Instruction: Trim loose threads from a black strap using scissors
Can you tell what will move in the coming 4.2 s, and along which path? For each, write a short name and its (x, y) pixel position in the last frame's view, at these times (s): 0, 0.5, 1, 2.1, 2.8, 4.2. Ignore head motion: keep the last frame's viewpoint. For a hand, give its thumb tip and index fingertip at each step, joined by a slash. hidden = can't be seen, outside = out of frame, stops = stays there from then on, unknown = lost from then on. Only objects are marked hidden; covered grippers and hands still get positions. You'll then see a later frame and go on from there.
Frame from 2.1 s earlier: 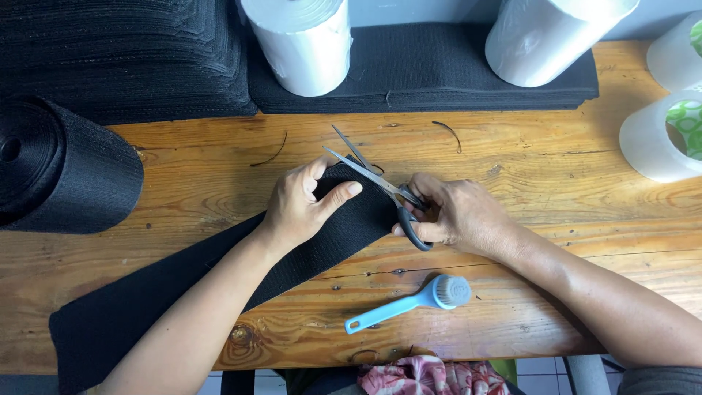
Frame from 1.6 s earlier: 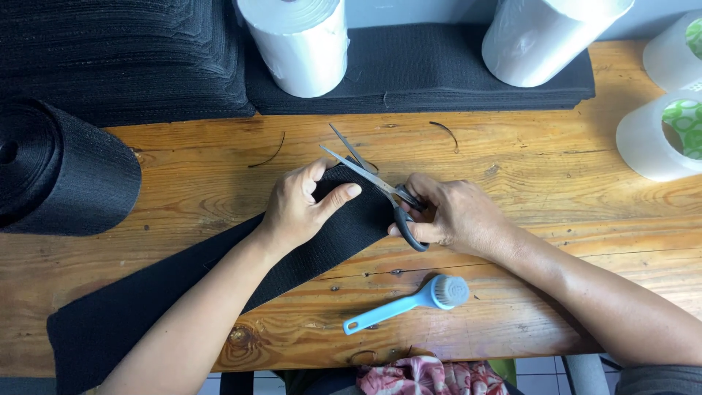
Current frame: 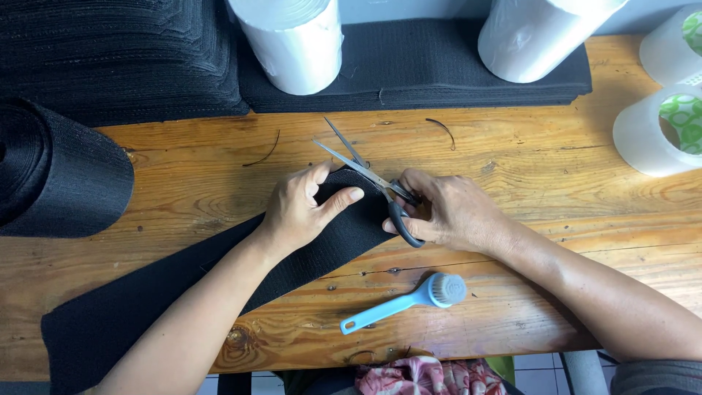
black-handled scissors: (383, 184) (382, 182) (386, 177) (391, 174) (405, 157) (387, 189)
left hand: (361, 189)/(346, 175) (361, 189)/(347, 178) (359, 189)/(345, 178) (342, 170)/(345, 163) (332, 163)/(331, 156) (327, 162)/(325, 165)
right hand: (386, 227)/(407, 205) (386, 221)/(406, 204) (395, 206)/(416, 200) (386, 209)/(395, 200) (401, 194)/(413, 185) (391, 229)/(415, 211)

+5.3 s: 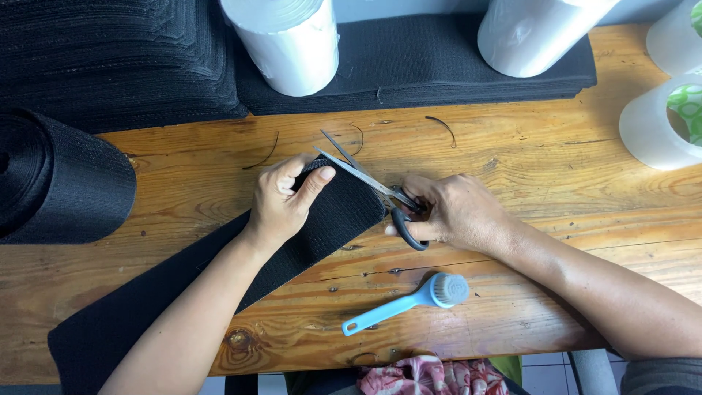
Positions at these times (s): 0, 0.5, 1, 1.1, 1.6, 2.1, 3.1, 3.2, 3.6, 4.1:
black-handled scissors: (385, 191) (384, 191) (384, 190) (383, 190) (380, 187) (379, 187) (375, 185) stops
right hand: (389, 229)/(415, 211) (391, 230)/(414, 208) (391, 228)/(413, 206) (391, 228)/(413, 205) (392, 223)/(413, 200) (389, 225)/(411, 199) (392, 220)/(411, 198) stops

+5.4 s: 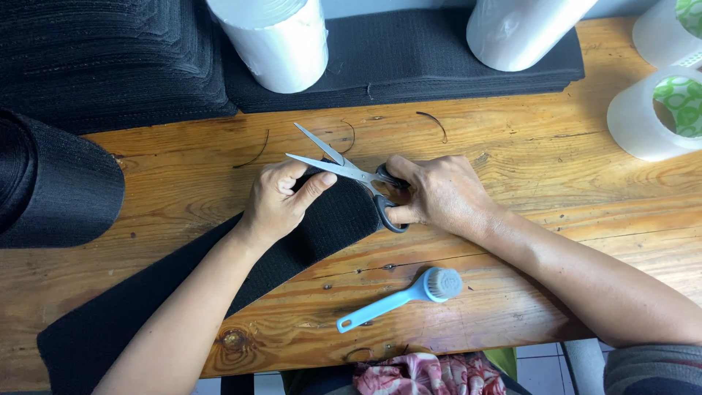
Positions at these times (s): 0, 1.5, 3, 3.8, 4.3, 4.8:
black-handled scissors: (363, 177) (361, 174) (362, 171) (388, 150) (374, 175) (377, 173)
left hand: (330, 173)/(315, 186) (336, 176)/(318, 195) (340, 174)/(330, 186) (315, 156)/(311, 161) (326, 151)/(319, 166) (344, 140)/(327, 170)
right hand: (384, 211)/(403, 188) (379, 210)/(398, 183) (380, 208)/(397, 183) (382, 188)/(393, 178) (376, 201)/(388, 194) (374, 203)/(386, 202)

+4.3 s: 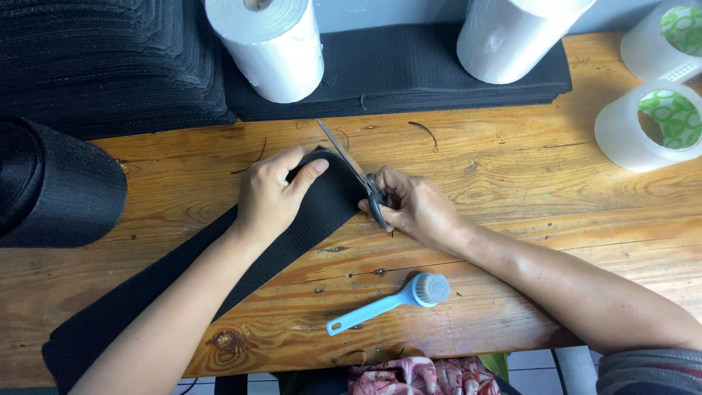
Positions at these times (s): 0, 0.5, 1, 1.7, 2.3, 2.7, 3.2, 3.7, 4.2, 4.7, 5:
black-handled scissors: (365, 182) (368, 180) (364, 176) (369, 182) (381, 171) (383, 178) (383, 181) (382, 181) (383, 179) (389, 172) (389, 181)
wide black strap: (273, 259) (276, 258) (275, 261) (279, 261) (284, 262) (286, 268) (290, 268) stops
left hand: (318, 158)/(312, 172) (335, 148)/(319, 176) (327, 153)/(308, 177) (328, 166)/(315, 178) (340, 169)/(340, 172) (345, 175)/(345, 175) (350, 181)/(350, 181) (352, 183)/(351, 184) (352, 182)/(345, 189) (351, 182)/(349, 188) (353, 182)/(350, 184)
right hand: (367, 207)/(379, 201) (364, 209)/(376, 208) (368, 204)/(375, 207) (373, 212)/(384, 210) (391, 208)/(410, 182) (399, 214)/(418, 183) (404, 219)/(418, 187) (403, 221)/(418, 186) (402, 220)/(420, 185) (402, 204)/(426, 187) (404, 218)/(427, 189)

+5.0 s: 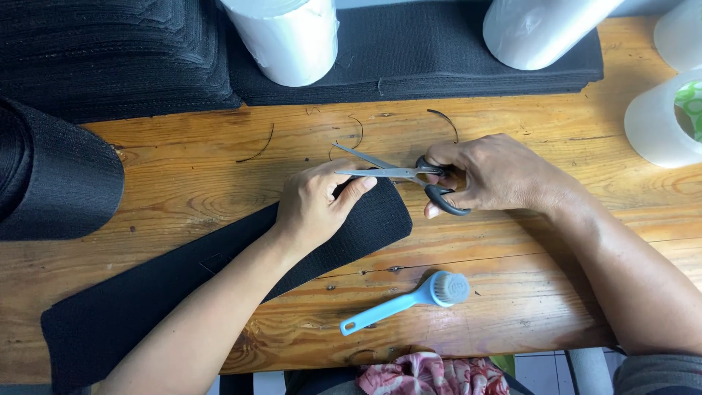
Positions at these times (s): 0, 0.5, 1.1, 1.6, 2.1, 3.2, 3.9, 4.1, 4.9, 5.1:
right hand: (423, 214)/(448, 183) (420, 213)/(443, 184) (423, 211)/(445, 180) (425, 205)/(444, 182) (418, 195)/(446, 177) (427, 200)/(447, 176) (421, 199)/(441, 170) (424, 200)/(443, 173) (421, 209)/(442, 179) (420, 206)/(445, 178)

